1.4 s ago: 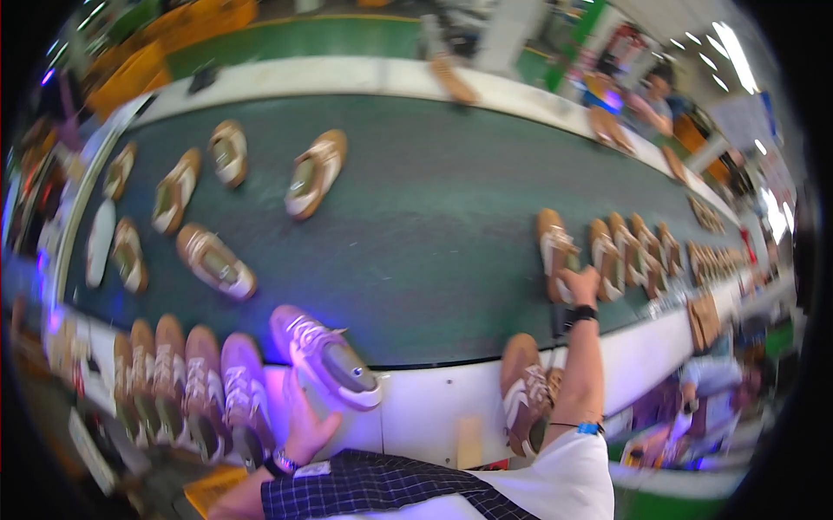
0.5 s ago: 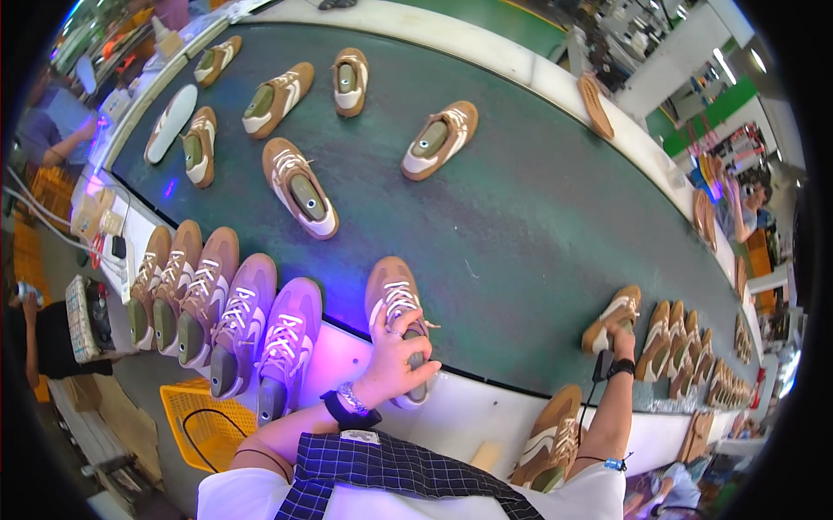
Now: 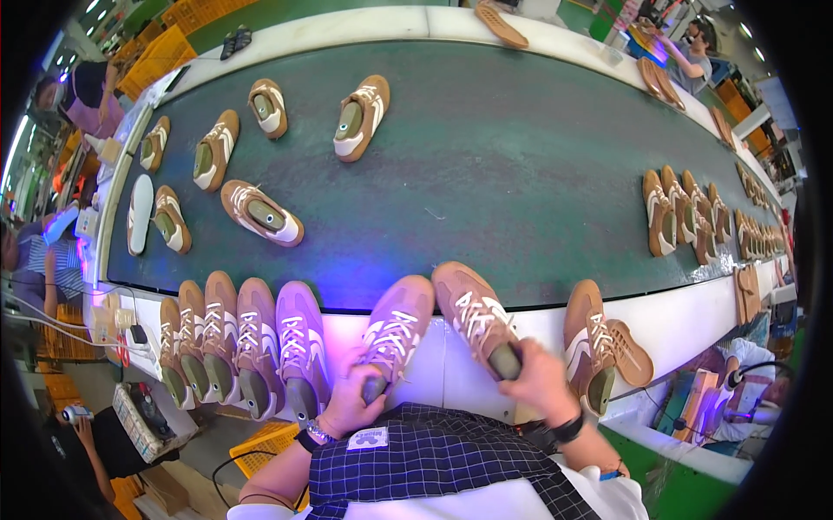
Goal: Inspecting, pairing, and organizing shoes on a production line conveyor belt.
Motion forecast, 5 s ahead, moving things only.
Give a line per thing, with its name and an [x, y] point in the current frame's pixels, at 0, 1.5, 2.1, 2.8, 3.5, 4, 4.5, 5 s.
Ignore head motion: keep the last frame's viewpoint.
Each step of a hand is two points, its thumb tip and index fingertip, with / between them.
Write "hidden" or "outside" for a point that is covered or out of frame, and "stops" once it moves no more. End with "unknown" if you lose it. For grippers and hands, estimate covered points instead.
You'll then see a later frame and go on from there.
brown sneaker with white stripes: [393, 335] [344, 339] [252, 325] [320, 345] [330, 366] [330, 365] [290, 358] [290, 341]
brown sneaker with white stripes: [479, 320] [422, 339] [422, 390] [411, 378] [421, 356] [422, 351] [462, 345] [464, 336]
left hand: [384, 394]/[377, 376] [337, 409]/[320, 346] [331, 360]/[319, 308] [305, 385]/[318, 340] [314, 402]/[339, 346] [317, 401]/[338, 347] [275, 363]/[293, 313] [268, 342]/[278, 310]
right hand: [505, 373]/[525, 347] [438, 414]/[455, 339] [448, 451]/[433, 351] [451, 409]/[415, 373] [454, 391]/[419, 356] [448, 394]/[419, 350] [480, 365]/[463, 325] [479, 344]/[472, 315]

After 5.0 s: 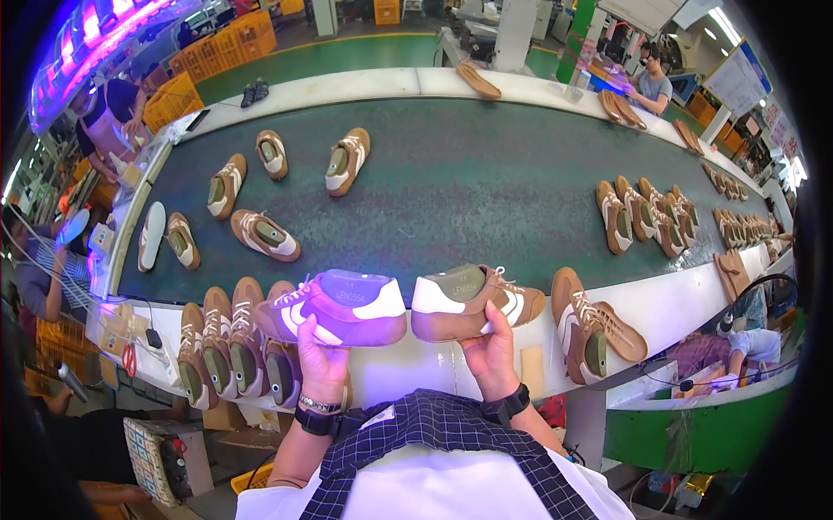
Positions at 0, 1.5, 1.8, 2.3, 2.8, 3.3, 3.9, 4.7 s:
brown sneaker with white stripes: [333, 309] [357, 323] [394, 334] stops
brown sneaker with white stripes: [476, 304] [486, 318] [478, 348] [475, 345] [462, 307] [458, 307] [465, 307] [474, 315]
brown sneaker with white stripes: [321, 332] [321, 332] [321, 332] [332, 341] [353, 325] [385, 315] [345, 326] [340, 320]
left hand: [311, 315]/[317, 294] [340, 323]/[340, 301] [367, 360]/[383, 355] [346, 366]/[309, 352] [339, 388]/[345, 342] [321, 344]/[355, 313] [328, 342]/[342, 316] [324, 324]/[326, 307]
right hand: [490, 304]/[480, 290] [503, 318]/[491, 302] [498, 340]/[479, 335] [491, 336]/[474, 334] [493, 335]/[458, 322] [489, 339]/[439, 316] [489, 318]/[466, 297] [487, 321]/[474, 306]

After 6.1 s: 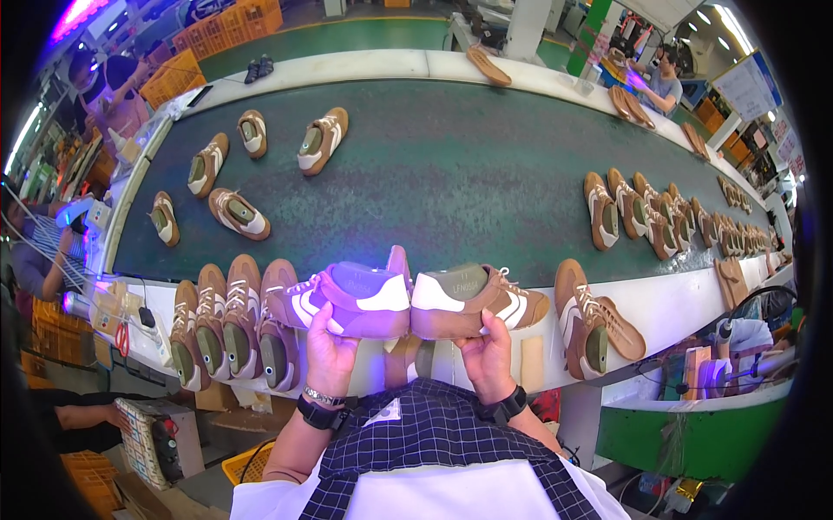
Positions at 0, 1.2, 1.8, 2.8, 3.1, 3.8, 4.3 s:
brown sneaker with white stripes: [478, 304] [482, 298] [482, 298] [500, 296] [485, 306] [481, 327] [481, 329]
brown sneaker with white stripes: [341, 302] [348, 292] [348, 295] [331, 295] [356, 305] [350, 326] [344, 283]
left hand: [326, 302]/[331, 286] [332, 292]/[339, 277] [334, 295]/[339, 279] [330, 301]/[324, 279] [334, 304]/[336, 283] [329, 332]/[351, 322] [321, 287]/[349, 279]
right hand: [487, 311]/[477, 296] [493, 306]/[482, 290] [493, 307]/[483, 291] [494, 314]/[490, 292] [504, 315]/[490, 298] [505, 322]/[471, 319] [509, 330]/[474, 332]

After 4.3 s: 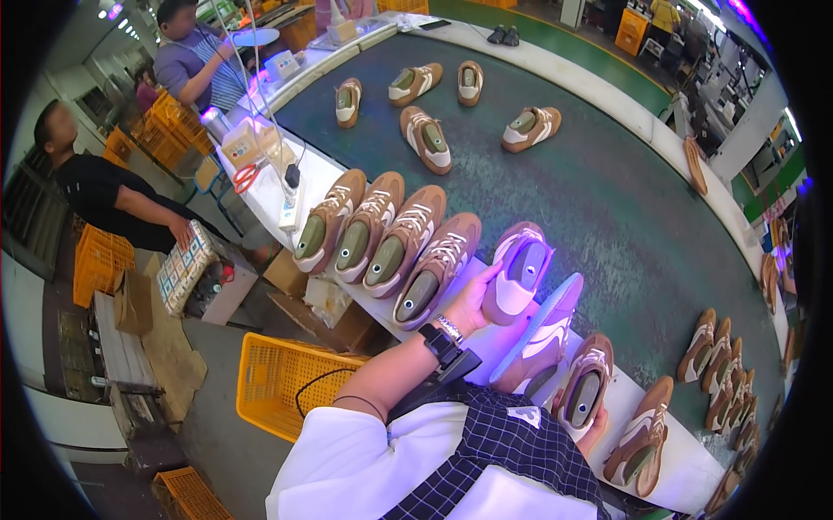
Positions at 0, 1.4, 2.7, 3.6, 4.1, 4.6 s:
brown sneaker with white stripes: [584, 385] [620, 337] [570, 176] stops
brown sneaker with white stripes: [517, 273] [464, 164] stops
brown sneaker with white stripes: [639, 433] [639, 433] [636, 424] [626, 391] [523, 373] [388, 368]
left hand: [498, 262]/[524, 272] [480, 317]/[483, 322] [449, 298]/[452, 299] [435, 353]/[435, 353] [410, 391]/[415, 384] [361, 364]/[354, 334]
right hand: [608, 400]/[579, 384] [645, 351]/[614, 334] [632, 441]/[646, 439] [600, 442]/[637, 415] [546, 428]/[568, 381] [455, 408]/[431, 357]

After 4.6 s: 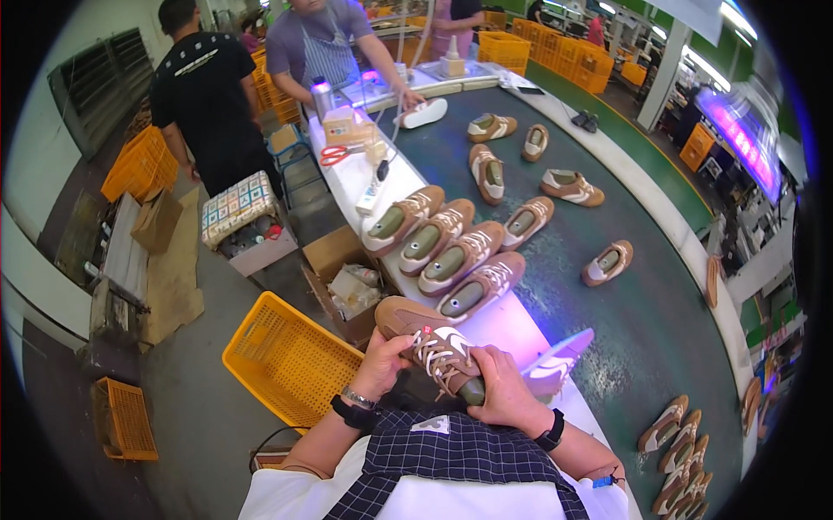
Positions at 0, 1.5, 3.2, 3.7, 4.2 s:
brown sneaker with white stripes: [431, 348] [299, 276] [299, 306] [280, 341] [294, 352]
left hand: [411, 336]/[408, 313] [316, 276]/[321, 272] [309, 316]/[316, 309] [289, 338]/[291, 333] [293, 341]/[299, 334]
right hand: [471, 402]/[472, 348] [369, 314]/[353, 271] [364, 345]/[344, 299] [348, 363]/[320, 323] [350, 367]/[324, 329]

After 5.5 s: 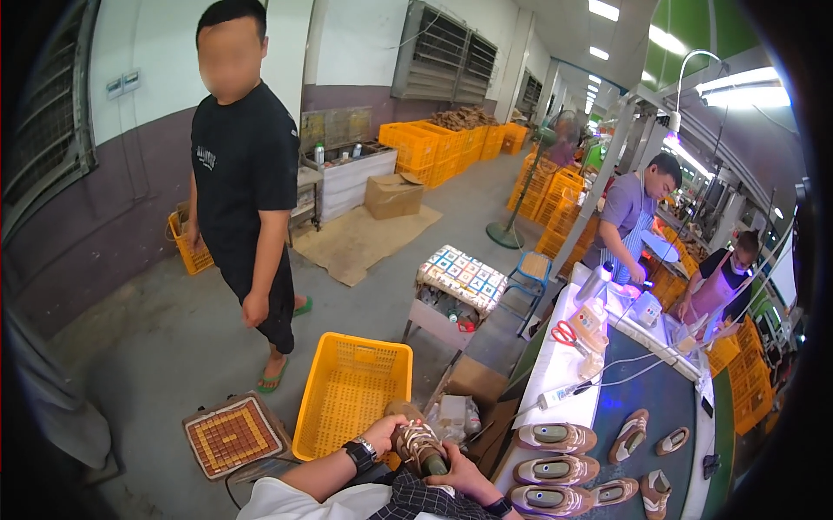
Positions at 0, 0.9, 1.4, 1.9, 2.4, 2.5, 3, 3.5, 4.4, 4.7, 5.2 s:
brown sneaker with white stripes: [418, 441] [418, 440] [415, 441] [414, 440] [362, 375] [350, 379] [300, 375] [297, 376] [306, 378] [316, 382] [331, 392]
left hand: [409, 422]/[418, 422] [408, 423]/[416, 422] [407, 422]/[415, 420] [405, 423]/[414, 420] [340, 377]/[371, 363] [323, 377]/[350, 362] [270, 377]/[285, 360] [268, 376]/[282, 360] [277, 376]/[293, 362] [287, 377]/[304, 364] [306, 385]/[322, 374]

